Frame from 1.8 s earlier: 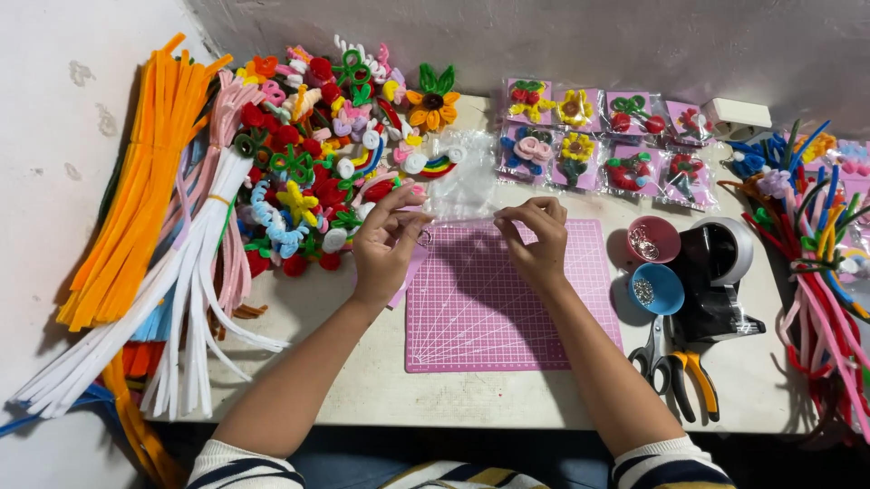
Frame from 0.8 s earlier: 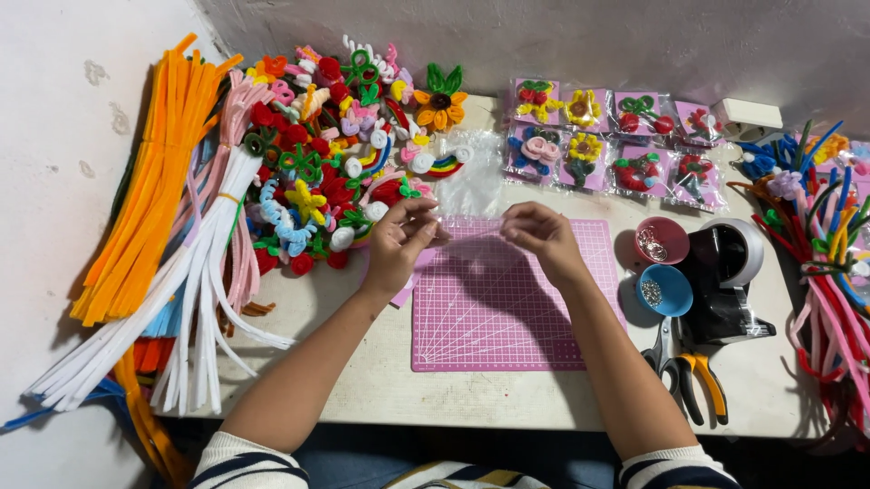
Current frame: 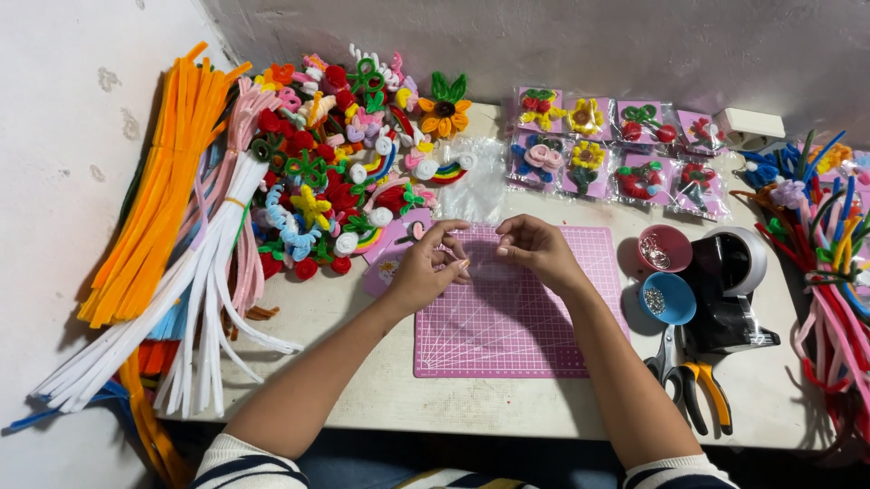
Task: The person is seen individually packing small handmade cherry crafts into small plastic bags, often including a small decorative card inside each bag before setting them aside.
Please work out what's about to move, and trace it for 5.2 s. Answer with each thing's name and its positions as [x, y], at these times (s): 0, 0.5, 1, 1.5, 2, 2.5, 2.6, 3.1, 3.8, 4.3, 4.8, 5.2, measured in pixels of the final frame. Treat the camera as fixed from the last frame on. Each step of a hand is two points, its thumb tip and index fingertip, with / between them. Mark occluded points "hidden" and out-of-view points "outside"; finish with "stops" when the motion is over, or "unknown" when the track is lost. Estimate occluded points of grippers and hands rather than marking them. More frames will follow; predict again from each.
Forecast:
small clear plastic bag: [484, 292] [489, 298] [488, 303] stops
pink printed logo card: [387, 273] [387, 273] [387, 273] [387, 273] [387, 273] [387, 273] [387, 273] [387, 273] [403, 273] [404, 266] [397, 249] [412, 229]
pink pipe-cleaner heart keychain: [416, 231] [416, 231] [416, 231] [416, 231] [416, 231] [427, 230] [428, 230] [384, 199] [314, 151] stops
left hand: [465, 264]/[469, 226] [481, 283]/[469, 284] [479, 279]/[465, 288] [446, 237]/[451, 232] [421, 265]/[413, 236] [425, 238]/[431, 224] [418, 228]/[428, 222] [367, 185]/[373, 175] [416, 286]/[419, 241] [418, 275]/[417, 241] [413, 229]/[399, 210] [398, 203]/[402, 179]
right hand: [493, 253]/[496, 230] [485, 271]/[485, 266] [497, 267]/[504, 275] [507, 254]/[517, 267] [497, 256]/[506, 268] stops

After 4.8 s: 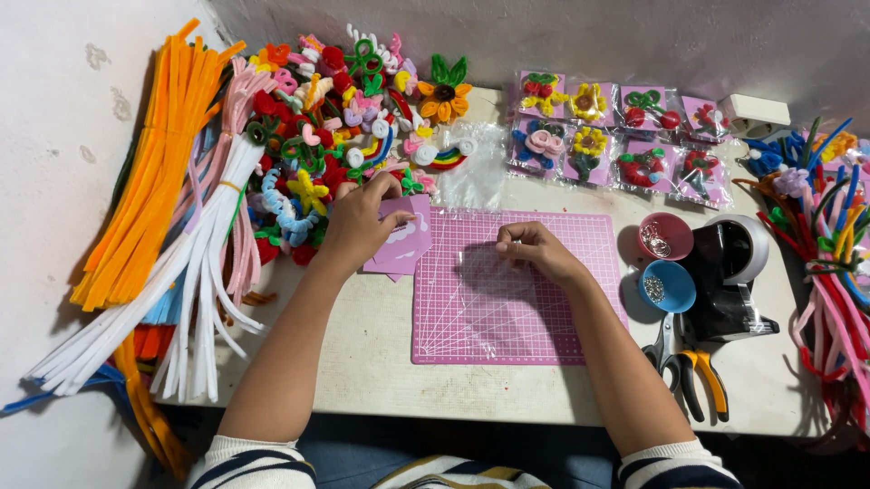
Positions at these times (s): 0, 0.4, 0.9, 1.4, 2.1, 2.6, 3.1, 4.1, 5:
small clear plastic bag: [492, 296] [491, 296] [473, 298] [483, 292] [487, 280] [483, 263] [473, 258] stops
pink printed logo card: [397, 234] [412, 211] [462, 224] [464, 247] [478, 260] [480, 244] [473, 242] [467, 242] [468, 253]
left hand: [413, 217]/[398, 197] [398, 188]/[402, 165] [443, 230]/[439, 184] [449, 246]/[454, 202] [470, 254]/[480, 217] [477, 261]/[467, 215] [466, 246]/[460, 211] [470, 254]/[466, 242] [471, 248]/[465, 246]
right hand: [494, 248]/[503, 257] [496, 249]/[503, 257] [483, 271]/[485, 275] [489, 251]/[489, 254] [490, 241]/[485, 217] [502, 228]/[491, 202] [487, 236]/[496, 210] [482, 233]/[487, 221] [488, 231]/[485, 225]

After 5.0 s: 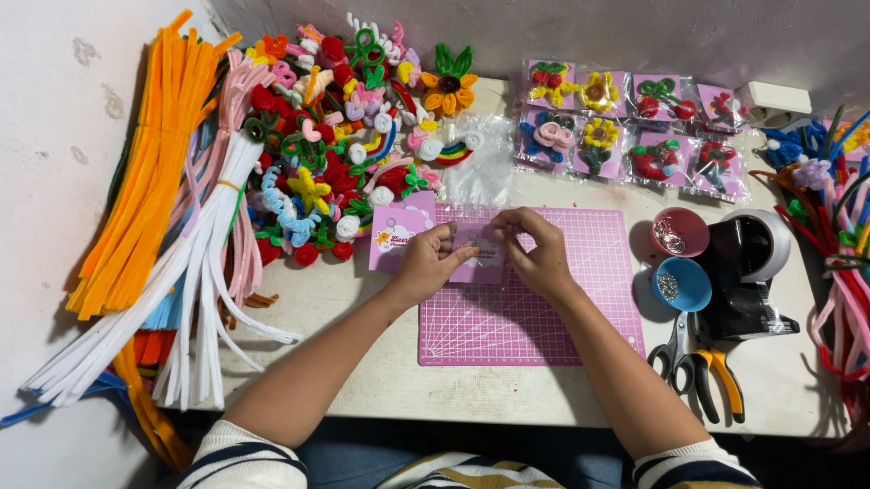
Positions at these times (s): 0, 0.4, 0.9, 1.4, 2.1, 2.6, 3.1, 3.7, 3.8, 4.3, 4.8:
small clear plastic bag: [476, 255] [503, 234] [490, 249] [480, 252] [483, 254] [472, 250] [479, 255] [488, 257] stops
pink printed logo card: [477, 253] [507, 224] [490, 244] [480, 250] [483, 253] [471, 246] [481, 251] [487, 253] stops
stack of pink printed cards: [398, 235] [417, 238] [398, 231] stops
dark green pipe cleaner: hidden hidden hidden hidden hidden hidden hidden hidden hidden outside [321, 21]
left hand: [479, 245]/[472, 243] [428, 260]/[431, 202] [465, 240]/[464, 212] [477, 259]/[470, 228] [477, 255]/[473, 223] [474, 237]/[471, 220] [328, 101]/[338, 93] [310, 87]/[318, 83] [309, 77]/[314, 68] outside [286, 36]/outside
right hand: [497, 227]/[494, 222] [533, 203]/[532, 195] [507, 217]/[505, 211] [496, 225]/[499, 221] [520, 208]/[526, 203] [492, 226]/[493, 214] [493, 225]/[491, 213] [495, 221]/[493, 210] [495, 220]/[493, 210] [498, 220]/[498, 215] [497, 223]/[496, 219]

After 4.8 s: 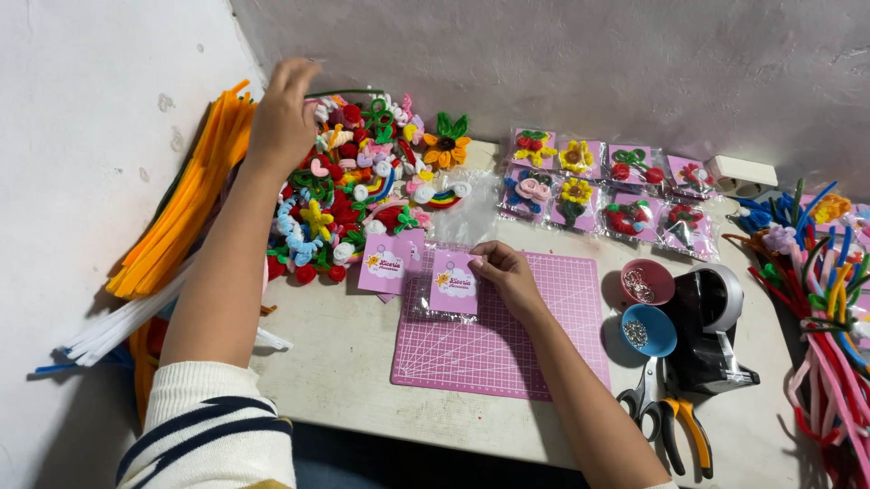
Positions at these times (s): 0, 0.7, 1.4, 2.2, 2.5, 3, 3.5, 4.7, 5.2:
pink printed logo card: [454, 283] [454, 281] [453, 283] [453, 284] [453, 295] [445, 298] stops
red pipe-cleaner cherry craft: hidden hidden [314, 128] [382, 176] [400, 209] [421, 240] [460, 276] [455, 289] [450, 295]
left hand: [310, 102]/[318, 66] [340, 133]/[334, 105] [317, 140]/[322, 117] [380, 172]/[378, 152] [405, 211]/[388, 191] [425, 241]/[410, 212] [453, 301]/[462, 235] [455, 264]/[451, 278] [459, 266]/[455, 273]
right hand: [473, 261]/[472, 258] [471, 260]/[471, 251] [471, 261]/[471, 252] [471, 261]/[470, 252] [464, 274]/[464, 247] [476, 257]/[478, 236] [476, 265]/[479, 245] [457, 280]/[458, 261] [455, 285]/[456, 257]

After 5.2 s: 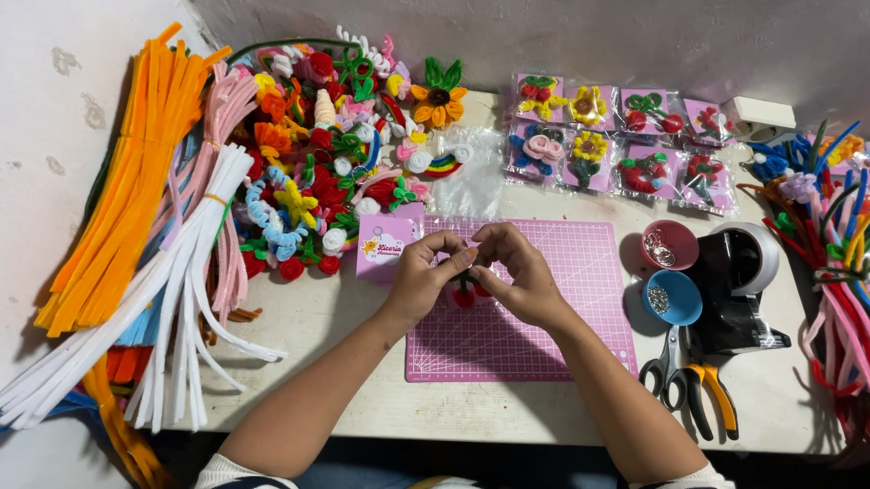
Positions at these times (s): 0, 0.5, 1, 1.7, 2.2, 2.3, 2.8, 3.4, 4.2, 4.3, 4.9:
red pipe-cleaner cherry craft: [468, 283] [472, 282] [473, 266] [468, 262] [477, 262] [476, 265] [475, 270] [472, 280] [467, 272] stops
right hand: [472, 270]/[473, 239] [476, 266]/[481, 229] [486, 253]/[496, 220] [483, 246]/[480, 246] [475, 249]/[473, 249] [476, 248]/[474, 248] [475, 251]/[475, 244] [472, 262]/[467, 254] [476, 249]/[467, 247] [478, 247]/[469, 247] [485, 251]/[473, 244]

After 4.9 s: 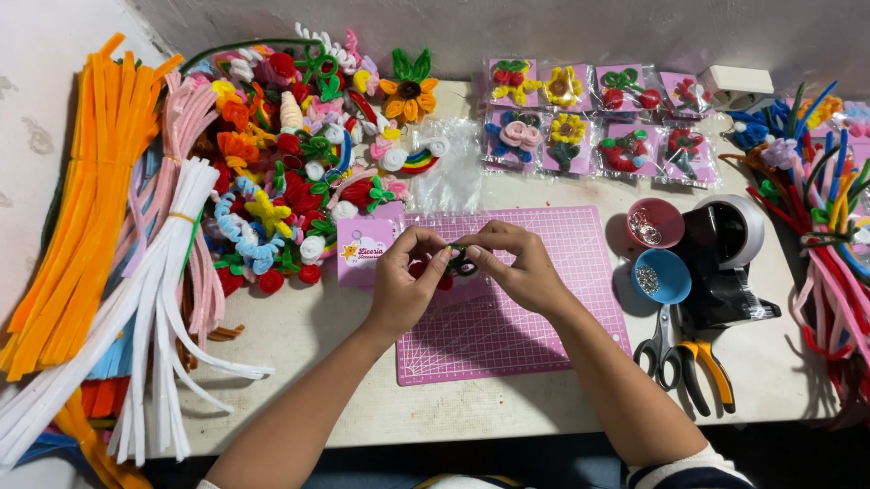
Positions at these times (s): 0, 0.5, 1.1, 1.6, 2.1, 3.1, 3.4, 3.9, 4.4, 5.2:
red pipe-cleaner cherry craft: [449, 268] [447, 268] [448, 267] [445, 274] [445, 273] [452, 284] [458, 283] [461, 269] [462, 257] [519, 251]
left hand: [448, 250]/[448, 249] [449, 252]/[449, 245] [451, 253]/[453, 253] [451, 255]/[453, 258] [453, 257]/[457, 261] [455, 256]/[456, 253] [458, 259]/[456, 254] [452, 258]/[448, 239] [448, 250]/[446, 238] [471, 305]/[456, 254]
right hand: [470, 247]/[457, 241] [467, 252]/[454, 240] [465, 254]/[459, 247] [459, 265]/[457, 260] [457, 275]/[455, 265] [459, 267]/[460, 272] [465, 270]/[470, 273] [471, 248]/[468, 249] [474, 243]/[475, 240] [538, 227]/[533, 219]

